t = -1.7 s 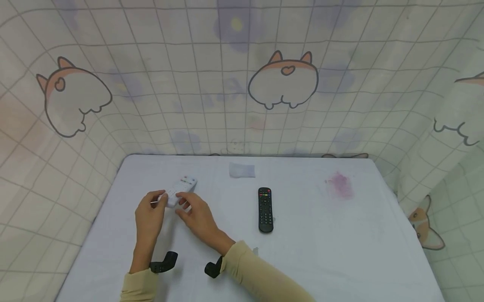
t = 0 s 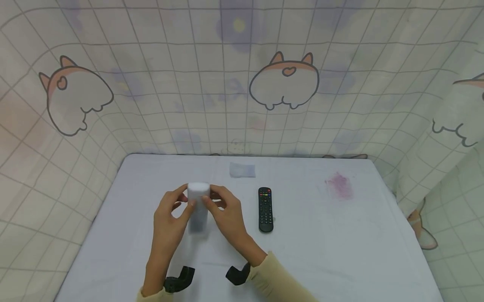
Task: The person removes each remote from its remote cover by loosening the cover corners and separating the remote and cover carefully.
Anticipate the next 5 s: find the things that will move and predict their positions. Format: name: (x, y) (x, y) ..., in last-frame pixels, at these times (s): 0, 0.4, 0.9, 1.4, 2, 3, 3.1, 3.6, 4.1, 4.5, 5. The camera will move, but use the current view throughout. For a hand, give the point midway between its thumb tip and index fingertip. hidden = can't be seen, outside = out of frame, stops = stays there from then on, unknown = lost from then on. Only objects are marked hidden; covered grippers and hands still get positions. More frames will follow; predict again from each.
white remote control: (198, 206) (206, 216) (216, 223) (225, 232) (225, 240) (230, 242) (231, 242) (229, 246) (225, 248) (224, 250) (224, 245)
translucent remote cover: (198, 206) (206, 216) (216, 223) (225, 232) (225, 240) (230, 242) (231, 242) (229, 246) (225, 248) (224, 250) (224, 245)
left hand: (193, 193) (208, 197) (220, 204) (228, 211) (229, 215) (235, 216) (234, 216) (234, 222) (230, 225) (227, 225) (227, 222)
right hand: (204, 190) (217, 195) (228, 199) (236, 202) (237, 203) (245, 202) (246, 202) (246, 202) (243, 202) (239, 203) (239, 205)

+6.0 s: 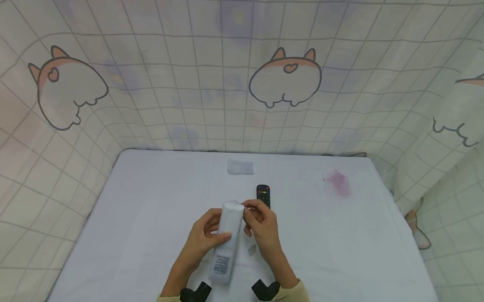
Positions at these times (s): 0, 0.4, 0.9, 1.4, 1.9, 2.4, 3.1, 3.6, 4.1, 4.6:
white remote control: (227, 242) (228, 242) (231, 242) (234, 229) (236, 212) (236, 199) (234, 200) stops
translucent remote cover: (227, 242) (228, 242) (231, 242) (234, 229) (236, 212) (236, 199) (234, 199) stops
left hand: (231, 219) (232, 220) (236, 222) (237, 215) (238, 200) (237, 189) (235, 191) (233, 192) stops
right hand: (241, 205) (243, 202) (245, 206) (245, 203) (245, 188) (243, 178) (240, 180) (234, 182) (231, 179) (228, 179)

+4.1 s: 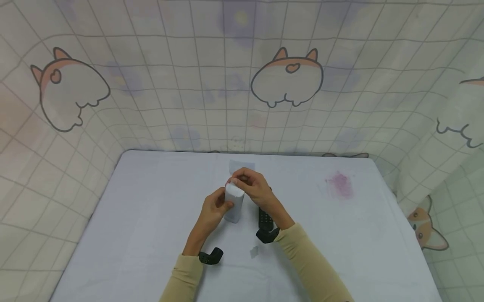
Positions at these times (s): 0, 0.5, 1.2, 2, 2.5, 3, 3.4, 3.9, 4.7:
left hand: (235, 195) (235, 196) (237, 197) (236, 195) (233, 195) (220, 190) (221, 188) (219, 188) (218, 185)
right hand: (232, 180) (230, 180) (230, 181) (242, 181) (236, 188) (234, 192) stops

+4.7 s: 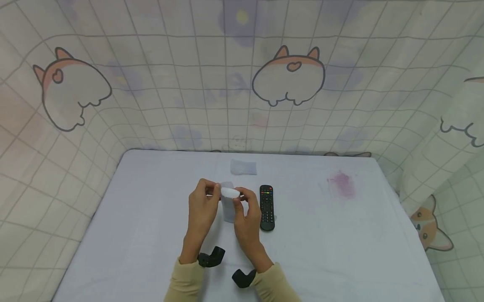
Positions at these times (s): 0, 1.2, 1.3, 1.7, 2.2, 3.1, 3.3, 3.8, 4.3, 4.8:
translucent remote cover: (229, 205) (230, 204) (231, 204) (231, 204) (231, 205) (231, 207) (231, 210) (231, 212) stops
left hand: (219, 184) (221, 187) (222, 190) (222, 194) (220, 196) (220, 196) (220, 198) (221, 200) (220, 202) (221, 204)
right hand: (235, 192) (241, 192) (242, 193) (239, 198) (240, 199) (241, 199) (241, 200) (240, 202) stops

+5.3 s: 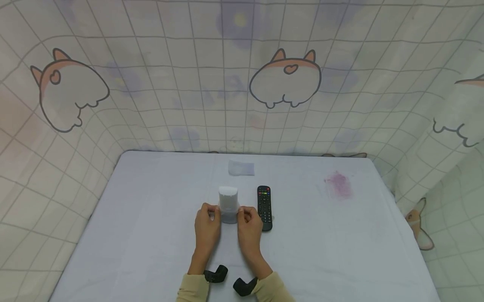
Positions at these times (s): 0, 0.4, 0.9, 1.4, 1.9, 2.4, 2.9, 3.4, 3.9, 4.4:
white remote control: (228, 205) (228, 206) (228, 206) (228, 206) (228, 206) (228, 208) (226, 212) (222, 214) (204, 206) (198, 204)
translucent remote cover: (229, 216) (229, 217) (229, 217) (229, 217) (229, 218) (229, 218) (230, 218) (231, 215) (222, 215) (218, 213)
left hand: (219, 207) (219, 208) (219, 210) (218, 213) (218, 214) (218, 212) (223, 210) (227, 213) (208, 201) (200, 198)
right hand: (238, 207) (239, 210) (239, 212) (240, 214) (239, 214) (237, 213) (236, 213) (236, 212) (234, 212) (231, 217)

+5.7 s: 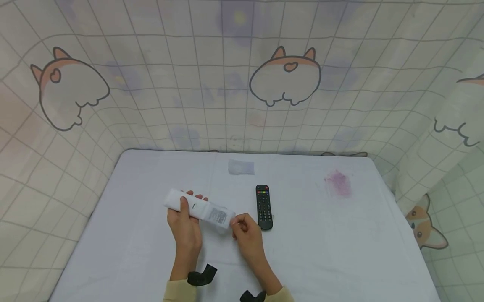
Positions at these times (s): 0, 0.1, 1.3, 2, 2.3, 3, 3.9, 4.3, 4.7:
right hand: (232, 219) (233, 219) (229, 223) (227, 226) (228, 227) (231, 232) (231, 228) (233, 222) (231, 222)

